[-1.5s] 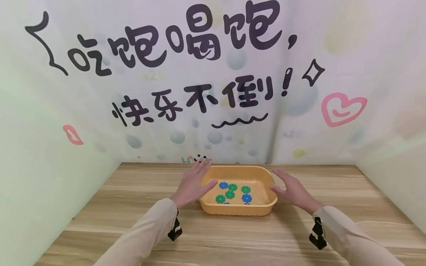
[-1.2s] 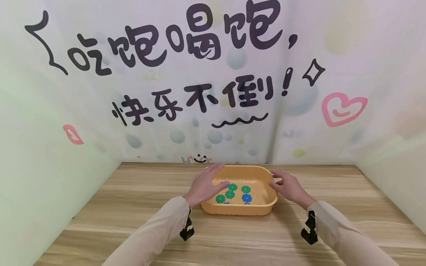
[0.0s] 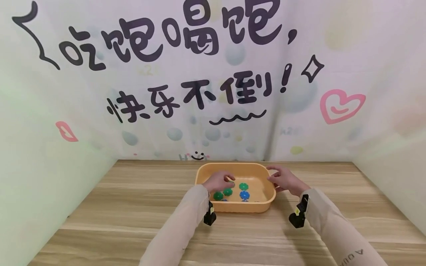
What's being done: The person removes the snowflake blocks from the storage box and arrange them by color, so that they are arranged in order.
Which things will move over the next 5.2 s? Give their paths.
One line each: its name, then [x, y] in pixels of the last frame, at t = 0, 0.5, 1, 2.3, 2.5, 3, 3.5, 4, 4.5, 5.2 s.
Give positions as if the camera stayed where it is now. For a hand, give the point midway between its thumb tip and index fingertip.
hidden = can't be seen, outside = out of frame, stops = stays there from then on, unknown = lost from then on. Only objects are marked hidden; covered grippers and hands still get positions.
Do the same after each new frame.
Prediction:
green snowflake block: [228, 192] [228, 192] [229, 192] [236, 183] [238, 186] [253, 201] [267, 219] [271, 236] [264, 230] [261, 229]
left hand: [234, 184] [231, 190] [230, 191] [236, 181] [239, 183] [253, 197] [267, 215] [270, 230] [264, 226] [259, 225]

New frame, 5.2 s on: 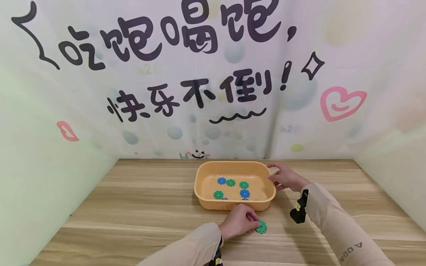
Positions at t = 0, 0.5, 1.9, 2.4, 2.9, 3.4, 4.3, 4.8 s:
green snowflake block: [218, 194] [218, 194] [218, 194] [220, 195] [220, 194] [220, 194] [227, 186] [230, 186]
left hand: [259, 224] [261, 225] [225, 189] [222, 193] [221, 195] [221, 196] [226, 183] [228, 182]

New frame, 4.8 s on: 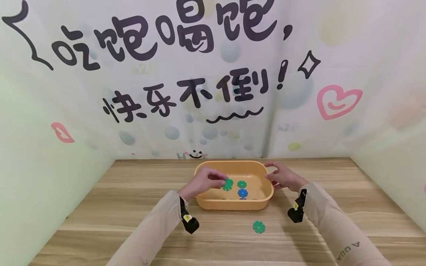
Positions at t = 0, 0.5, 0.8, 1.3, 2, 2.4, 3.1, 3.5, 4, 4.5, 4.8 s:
green snowflake block: [227, 185] [234, 200] [240, 216] [244, 230] stops
left hand: [226, 182] [234, 196] [240, 210] [244, 225] [243, 223] [243, 224] [243, 224] [244, 225] [244, 227] [247, 222] [246, 202]

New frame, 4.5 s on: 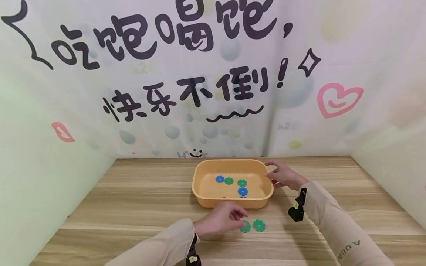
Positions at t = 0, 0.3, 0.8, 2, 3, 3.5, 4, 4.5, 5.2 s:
green snowflake block: [242, 183] [242, 183] [242, 183] [242, 183] [242, 185] [241, 183] [240, 178] [231, 173] [223, 171]
left hand: [247, 221] [246, 201] [242, 175] [246, 179] [243, 186] [241, 181] [241, 176] [232, 171] [224, 170]

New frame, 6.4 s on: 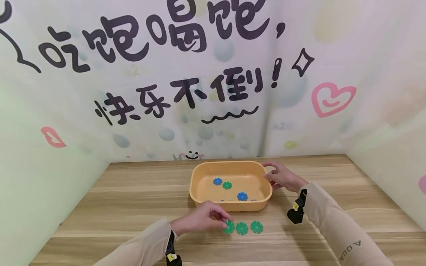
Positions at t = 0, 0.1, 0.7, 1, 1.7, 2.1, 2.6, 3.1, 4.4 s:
left hand: [229, 224] [230, 226] [228, 227] [227, 228] [228, 232] [228, 229] [230, 228] [231, 198] [229, 171]

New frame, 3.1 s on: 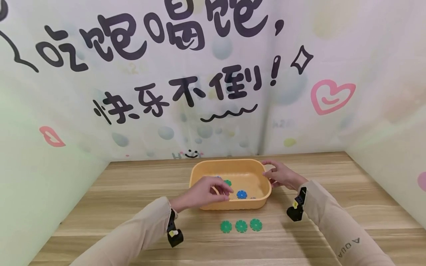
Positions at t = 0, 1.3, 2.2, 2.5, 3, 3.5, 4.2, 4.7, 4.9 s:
green snowflake block: [228, 183] [228, 183] [228, 183] [228, 183] [228, 183] [228, 183] [225, 183] [230, 168] [228, 164]
left hand: [230, 197] [228, 170] [231, 160] [230, 170] [229, 182] [228, 184] [224, 180] [230, 166] [228, 162]

